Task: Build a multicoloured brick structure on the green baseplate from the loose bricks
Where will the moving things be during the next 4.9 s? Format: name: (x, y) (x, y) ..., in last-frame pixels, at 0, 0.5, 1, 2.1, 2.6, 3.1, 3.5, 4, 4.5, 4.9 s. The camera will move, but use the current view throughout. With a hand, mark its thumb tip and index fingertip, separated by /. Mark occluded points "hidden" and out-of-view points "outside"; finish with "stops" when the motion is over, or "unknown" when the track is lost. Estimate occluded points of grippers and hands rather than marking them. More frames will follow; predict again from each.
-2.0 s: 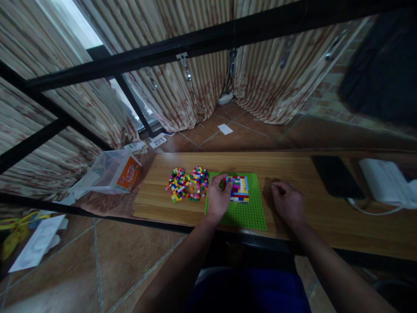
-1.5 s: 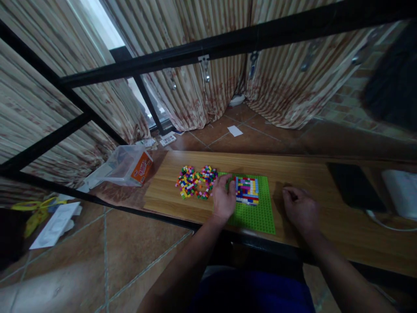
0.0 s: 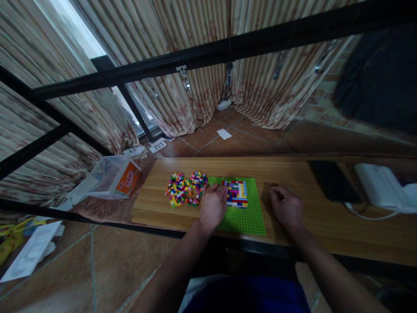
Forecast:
left hand: (226, 192)/(231, 192) (229, 191)/(232, 194) (229, 191)/(233, 192) (228, 192)/(230, 195) (228, 192)/(228, 194) (229, 193)/(230, 197) (228, 191)/(228, 194) (229, 191)/(228, 192) (229, 200)/(230, 198) (213, 210)/(215, 199)

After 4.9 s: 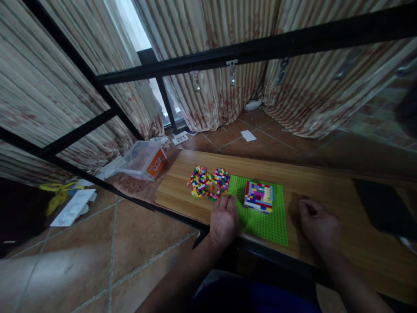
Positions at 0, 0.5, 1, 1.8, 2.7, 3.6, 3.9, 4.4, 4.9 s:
long yellow brick: hidden hidden hidden (211, 196) (242, 246) (276, 204) (267, 199) stops
left hand: (234, 208)/(237, 198) (192, 201)/(192, 193) (197, 199)/(194, 193) (216, 203)/(208, 198) (246, 245)/(244, 244) (214, 186)/(217, 184) (220, 186)/(222, 182) (263, 200)/(265, 196) (262, 199)/(263, 199)

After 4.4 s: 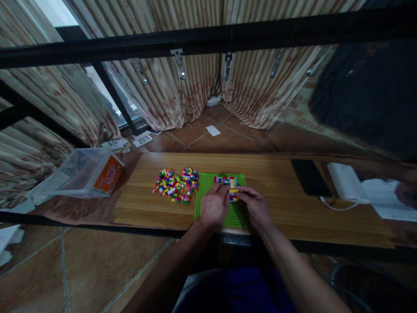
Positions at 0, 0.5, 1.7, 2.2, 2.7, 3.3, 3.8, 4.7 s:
left hand: (229, 193)/(231, 188) (229, 192)/(230, 191) (228, 191)/(229, 191) (216, 200)/(221, 192) (181, 206)/(183, 202) (168, 198)/(171, 193) (177, 193)/(180, 188) (205, 187)/(209, 185)
right hand: (235, 192)/(237, 189) (235, 192)/(238, 189) (236, 189)/(238, 191) (250, 190)/(248, 194) (267, 203)/(267, 202) (266, 203)/(266, 202) (265, 203)/(266, 202) (265, 200)/(264, 200)

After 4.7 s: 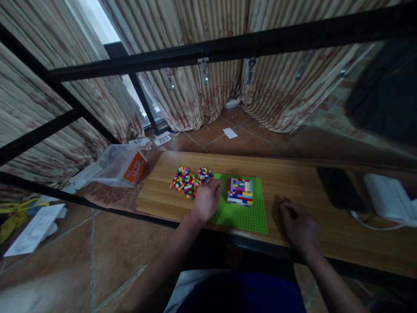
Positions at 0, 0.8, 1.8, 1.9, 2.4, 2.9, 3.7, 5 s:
left hand: (219, 186)/(224, 185) (245, 190)/(247, 196) (240, 202)/(250, 193) (240, 202)/(251, 193) (229, 200)/(233, 187) (210, 188)/(211, 186) (231, 190)/(234, 187) (238, 194)/(246, 186)

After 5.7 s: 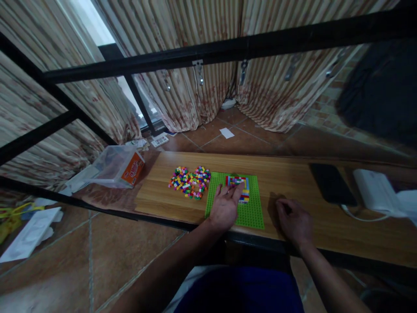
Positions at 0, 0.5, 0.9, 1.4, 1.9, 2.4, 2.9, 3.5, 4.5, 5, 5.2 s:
small magenta brick: hidden hidden hidden hidden hidden (227, 189) (234, 188) (237, 188) (238, 188) (238, 187) hidden
left hand: (234, 200)/(243, 184) (194, 205)/(197, 200) (201, 197)/(204, 190) (206, 189)/(209, 185) (226, 194)/(229, 193) (229, 193)/(231, 190) (231, 191)/(232, 191) (236, 191)/(238, 191) (237, 191)/(239, 188) (236, 193)/(241, 192) (237, 193)/(241, 193)

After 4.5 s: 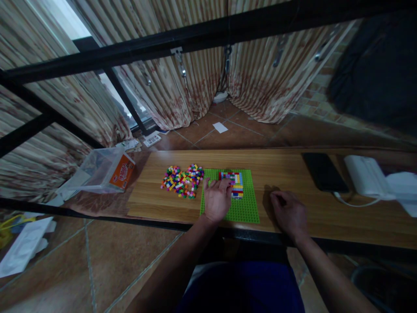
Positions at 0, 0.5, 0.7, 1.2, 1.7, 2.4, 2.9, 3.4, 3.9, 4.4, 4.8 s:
left hand: (231, 188)/(232, 185) (230, 190)/(235, 189) (231, 190)/(235, 189) (230, 190)/(236, 190) (208, 200)/(212, 195) (193, 198)/(193, 194) (191, 196)/(193, 195) (190, 195)/(194, 192) (191, 193)/(191, 190) (190, 191)/(190, 190) (190, 187)/(193, 190)

